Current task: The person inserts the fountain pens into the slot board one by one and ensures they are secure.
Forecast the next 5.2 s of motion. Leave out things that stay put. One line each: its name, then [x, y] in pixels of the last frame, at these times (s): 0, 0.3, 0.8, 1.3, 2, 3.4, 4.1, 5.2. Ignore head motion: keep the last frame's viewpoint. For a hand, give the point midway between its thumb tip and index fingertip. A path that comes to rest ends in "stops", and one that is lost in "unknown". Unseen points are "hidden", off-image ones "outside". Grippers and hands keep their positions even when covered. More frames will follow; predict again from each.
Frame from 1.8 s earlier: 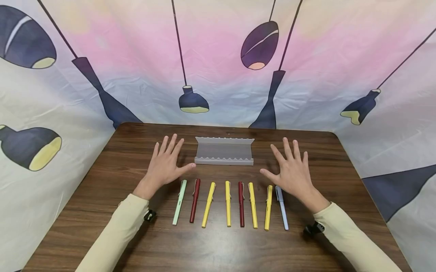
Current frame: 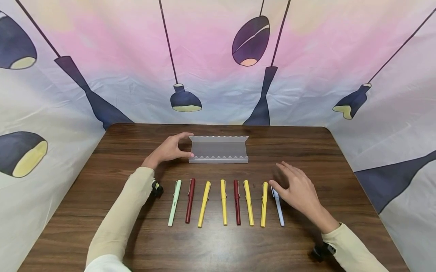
light blue fountain pen: [279, 205] [279, 205] [279, 205] [279, 205] [278, 203] [280, 204] [282, 191] [267, 153]
right hand: [269, 174] [270, 176] [271, 180] [268, 184] [267, 186] [269, 186] [273, 173] [263, 143]

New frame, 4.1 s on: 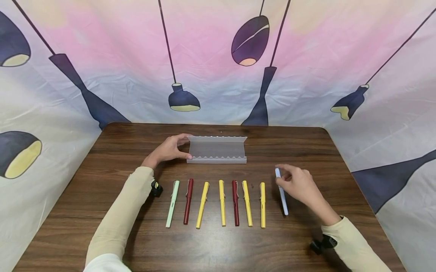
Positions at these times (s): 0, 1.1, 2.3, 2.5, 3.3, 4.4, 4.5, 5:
light blue fountain pen: [281, 192] [266, 154] [249, 137] [247, 138] [244, 144] stops
right hand: [272, 173] [262, 143] [246, 126] [244, 128] [240, 134] stops

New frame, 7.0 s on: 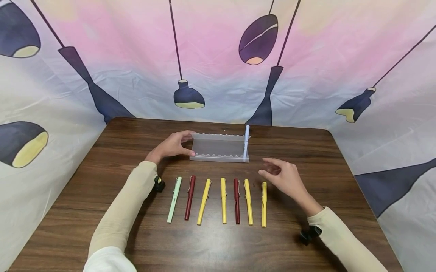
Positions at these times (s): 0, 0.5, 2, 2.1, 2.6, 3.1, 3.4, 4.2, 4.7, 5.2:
yellow fountain pen: [264, 204] [264, 204] [266, 204] [266, 204] [266, 204] [268, 202] [269, 199] [266, 182] [261, 168] [255, 155]
right hand: [256, 166] [258, 177] [256, 188] [257, 188] [258, 186] [260, 184] [261, 180] [260, 163] [255, 150] [250, 137]

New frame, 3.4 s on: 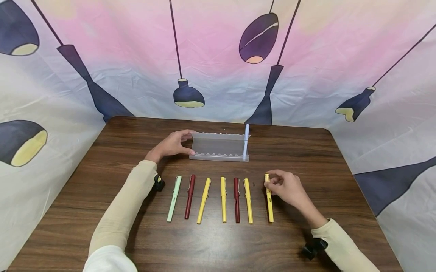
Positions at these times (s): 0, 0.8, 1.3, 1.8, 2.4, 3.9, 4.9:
yellow fountain pen: [269, 198] [266, 181] [261, 167] [255, 154] [251, 142] [240, 141] [240, 141]
right hand: [261, 180] [260, 162] [255, 149] [250, 136] [246, 126] [236, 129] [236, 127]

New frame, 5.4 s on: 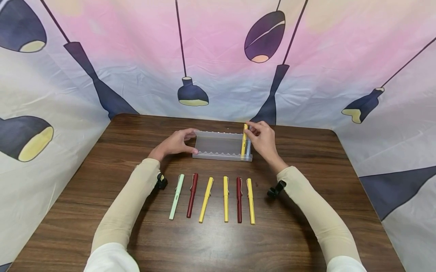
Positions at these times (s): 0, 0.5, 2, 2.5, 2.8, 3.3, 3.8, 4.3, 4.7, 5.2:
right hand: [240, 126] [241, 126] [244, 170] [242, 179] [242, 182] [241, 183] [242, 185] [244, 184] stops

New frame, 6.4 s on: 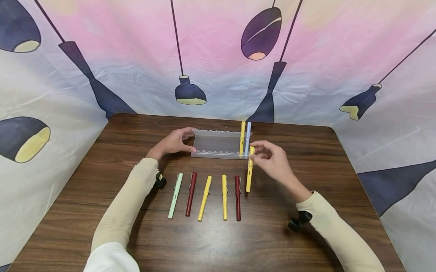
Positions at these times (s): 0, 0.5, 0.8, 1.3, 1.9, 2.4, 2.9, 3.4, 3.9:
yellow fountain pen: [250, 169] [245, 154] [243, 146] [239, 135] [237, 136] [236, 138] stops
right hand: [246, 152] [241, 137] [239, 129] [236, 120] [234, 122] [233, 125] stops

